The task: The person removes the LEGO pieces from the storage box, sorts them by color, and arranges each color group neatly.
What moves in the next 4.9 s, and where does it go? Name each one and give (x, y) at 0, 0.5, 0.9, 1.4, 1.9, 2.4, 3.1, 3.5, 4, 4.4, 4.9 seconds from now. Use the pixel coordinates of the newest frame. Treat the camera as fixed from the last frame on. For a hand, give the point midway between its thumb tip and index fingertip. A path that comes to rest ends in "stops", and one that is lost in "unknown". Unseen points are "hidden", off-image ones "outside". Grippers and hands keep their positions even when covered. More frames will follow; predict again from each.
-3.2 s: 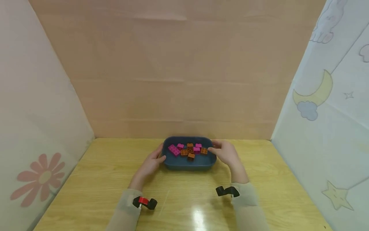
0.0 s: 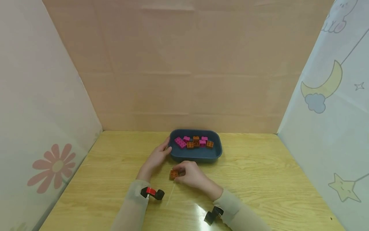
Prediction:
orange square LEGO brick: (190, 145) (190, 145) (190, 145) (190, 145) (190, 145) (190, 144) (190, 146) (190, 146) (187, 146) (185, 156) (184, 169)
right hand: (175, 178) (175, 179) (175, 178) (179, 174) (191, 149) (192, 144) (191, 147) (191, 148) (188, 147) (187, 157) (186, 172)

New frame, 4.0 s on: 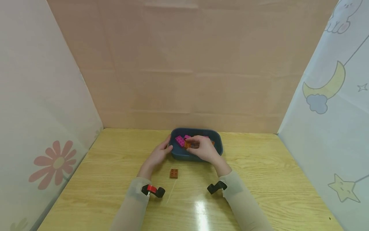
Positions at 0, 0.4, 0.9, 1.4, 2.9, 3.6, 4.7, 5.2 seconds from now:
orange square LEGO brick: (187, 145) (186, 155) (185, 168) (184, 173) stops
right hand: (188, 146) (188, 156) (186, 170) (185, 175) (185, 176) (186, 176) (200, 150) (201, 142)

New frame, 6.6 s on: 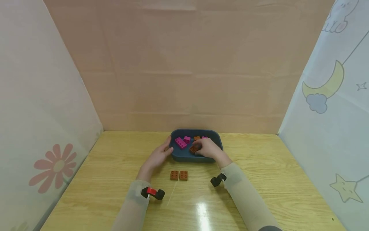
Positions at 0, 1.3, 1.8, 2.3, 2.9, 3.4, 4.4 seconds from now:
orange square LEGO brick: (194, 149) (199, 140) (195, 146) (195, 156) (196, 170) (194, 175) (193, 176)
right hand: (197, 151) (200, 142) (196, 149) (197, 159) (197, 172) (195, 179) (195, 179)

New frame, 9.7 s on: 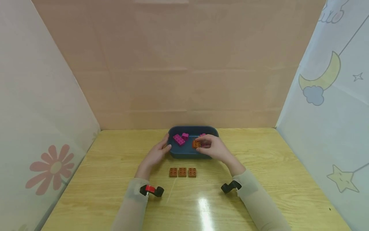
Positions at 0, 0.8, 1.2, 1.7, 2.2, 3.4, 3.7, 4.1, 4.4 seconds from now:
orange square LEGO brick: (197, 144) (204, 156) (203, 167) (203, 171) stops
right hand: (198, 146) (206, 158) (205, 170) (204, 173) (204, 174) (205, 172) (209, 159) (204, 137) (205, 136)

